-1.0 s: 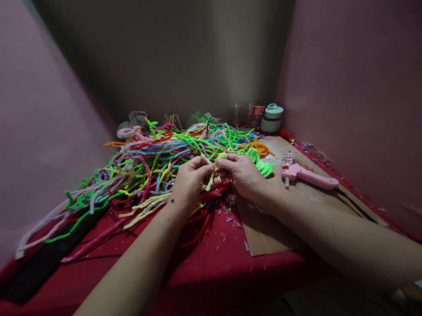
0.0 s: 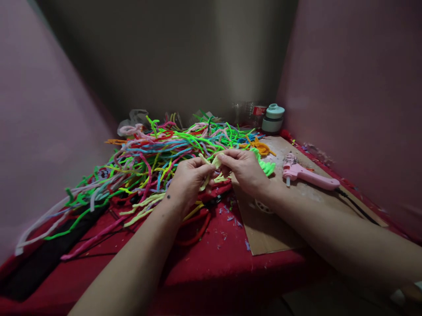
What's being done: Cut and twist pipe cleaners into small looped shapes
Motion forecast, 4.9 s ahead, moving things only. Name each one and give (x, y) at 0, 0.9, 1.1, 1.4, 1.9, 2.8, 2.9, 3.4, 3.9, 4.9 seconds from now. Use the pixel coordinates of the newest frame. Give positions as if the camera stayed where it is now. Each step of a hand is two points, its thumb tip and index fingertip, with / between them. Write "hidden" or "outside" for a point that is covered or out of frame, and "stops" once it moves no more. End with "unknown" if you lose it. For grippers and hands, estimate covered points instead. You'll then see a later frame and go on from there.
left hand: (220, 168)/(214, 171) (222, 168)/(215, 171) (222, 168)/(215, 170) (221, 167)/(213, 164) (218, 172)/(220, 176) (215, 169)/(214, 175) (217, 170)/(216, 172) (216, 164)/(214, 166) (216, 172)/(214, 177) (216, 172)/(215, 179)
right hand: (219, 156)/(219, 166) (217, 156)/(220, 163) (214, 161)/(219, 168) (215, 168)/(217, 175) (219, 167)/(224, 168) (218, 167)/(219, 170) (218, 166)/(219, 170) (218, 167)/(219, 171) (221, 166)/(222, 173) (217, 168)/(218, 170)

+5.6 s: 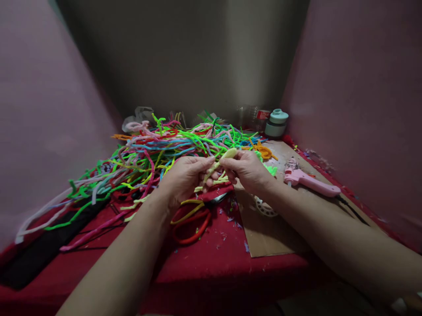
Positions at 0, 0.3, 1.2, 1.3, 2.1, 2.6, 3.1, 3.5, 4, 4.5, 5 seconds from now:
pale yellow looped pipe cleaner: (224, 157) (227, 156) (211, 163) (211, 164) (214, 162) (224, 164) (249, 156) (254, 160) stops
left hand: (218, 161)/(219, 172) (221, 170)/(219, 177) (214, 163)/(208, 175) (215, 162)/(209, 176) (221, 169)/(217, 174) (232, 168)/(227, 171) (243, 152)/(243, 155) (197, 170)/(196, 173) (189, 186)/(191, 187) (177, 189)/(177, 195) (177, 180)/(181, 184)
right hand: (221, 163)/(226, 167) (221, 163)/(225, 167) (213, 178)/(221, 188) (212, 176)/(221, 186) (214, 175)/(219, 181) (194, 221)/(217, 226) (195, 221)/(212, 225) (193, 233)/(214, 237) (191, 240)/(210, 243) (194, 236)/(212, 241) (194, 232)/(212, 239)

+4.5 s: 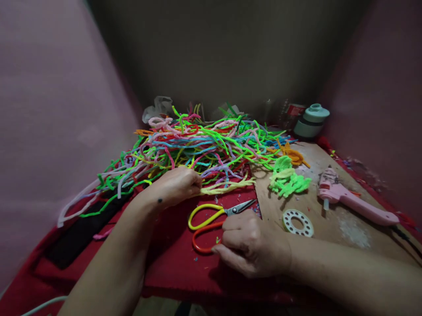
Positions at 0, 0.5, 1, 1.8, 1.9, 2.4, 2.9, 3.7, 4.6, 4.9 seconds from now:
pale yellow pipe cleaner: (214, 190) (214, 190) (206, 197) (246, 191) (251, 188) (248, 188) (238, 183) (248, 185) (237, 199) (240, 215)
left hand: (197, 191)/(197, 196) (198, 183)/(202, 186) (194, 195)/(193, 199) (224, 193)/(220, 199) (222, 194)/(220, 199) (190, 165)/(187, 171) (180, 143)/(171, 157) (187, 147)/(183, 150) (178, 144)/(170, 143) (197, 152)/(193, 153)
right hand: (218, 251)/(237, 258) (218, 247)/(237, 256) (218, 247)/(237, 255) (236, 181)/(222, 186) (240, 177)/(230, 188) (244, 173)/(241, 185) (242, 174)/(237, 185) (243, 172)/(240, 188) (234, 186)/(227, 192) (232, 186)/(226, 193)

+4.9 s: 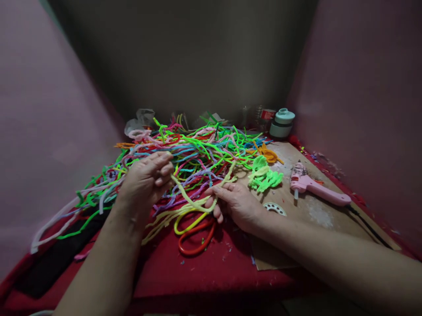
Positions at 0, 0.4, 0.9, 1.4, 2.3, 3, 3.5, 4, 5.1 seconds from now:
pale yellow pipe cleaner: (206, 209) (208, 225) (202, 209) (202, 198) (205, 175) (198, 173) (197, 177) (200, 167) (200, 170)
left hand: (175, 160)/(172, 161) (207, 174)/(210, 170) (194, 166)/(189, 171) (174, 156)/(174, 159) (213, 179)/(214, 181) (204, 168)/(199, 170) (201, 168)/(200, 173) (214, 180)/(216, 187) (210, 172)/(199, 183)
right hand: (212, 188)/(207, 195) (205, 196)/(215, 214) (203, 203)/(205, 212) (206, 205)/(201, 214) (211, 196)/(218, 198) (213, 187)/(207, 193) (206, 197)/(205, 207) (215, 185)/(210, 194) (209, 194)/(215, 200)

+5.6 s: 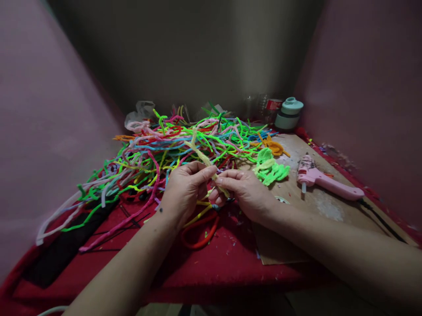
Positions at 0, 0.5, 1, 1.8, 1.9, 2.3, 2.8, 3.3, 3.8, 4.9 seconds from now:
pale yellow pipe cleaner: (208, 164) (208, 162) (212, 162) (224, 182) (222, 178) (215, 175) (212, 175) (210, 177) (213, 183) (212, 181)
left hand: (217, 168)/(209, 176) (218, 169)/(214, 175) (206, 163)/(191, 139) (215, 183)/(214, 185) (215, 186)/(212, 191) (215, 183)/(212, 186) (218, 189)/(214, 193) (208, 173)/(205, 180) (209, 178)/(204, 188) (212, 175)/(207, 183)
right hand: (215, 182)/(215, 189) (219, 178)/(220, 183) (222, 178)/(221, 183) (220, 187)/(221, 194) (221, 189)/(223, 198) (223, 187)/(224, 197) (219, 192)/(223, 204) (215, 185)/(216, 196) (219, 178)/(213, 174) (213, 182)/(212, 190)

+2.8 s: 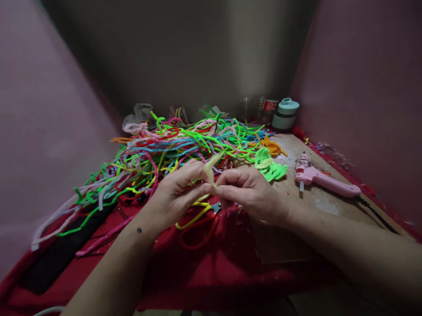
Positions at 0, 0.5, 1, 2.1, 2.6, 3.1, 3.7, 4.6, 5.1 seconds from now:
pale yellow pipe cleaner: (210, 175) (208, 177) (211, 183) (210, 180) (206, 176) (214, 180) (214, 182) (229, 167) (224, 168)
left hand: (216, 188)/(212, 192) (206, 173)/(203, 180) (207, 178)/(202, 189) (210, 175)/(205, 183) (201, 165)/(199, 171) (213, 173)/(211, 180) (212, 175)/(211, 180) (204, 198)/(201, 205) (206, 184)/(205, 185)
right hand: (217, 192)/(222, 204) (213, 184)/(215, 196) (217, 178)/(211, 174) (211, 182)/(210, 190) (207, 182)/(206, 190) (213, 187)/(216, 196) (215, 192)/(218, 201) (222, 172)/(229, 176) (219, 174)/(223, 179)

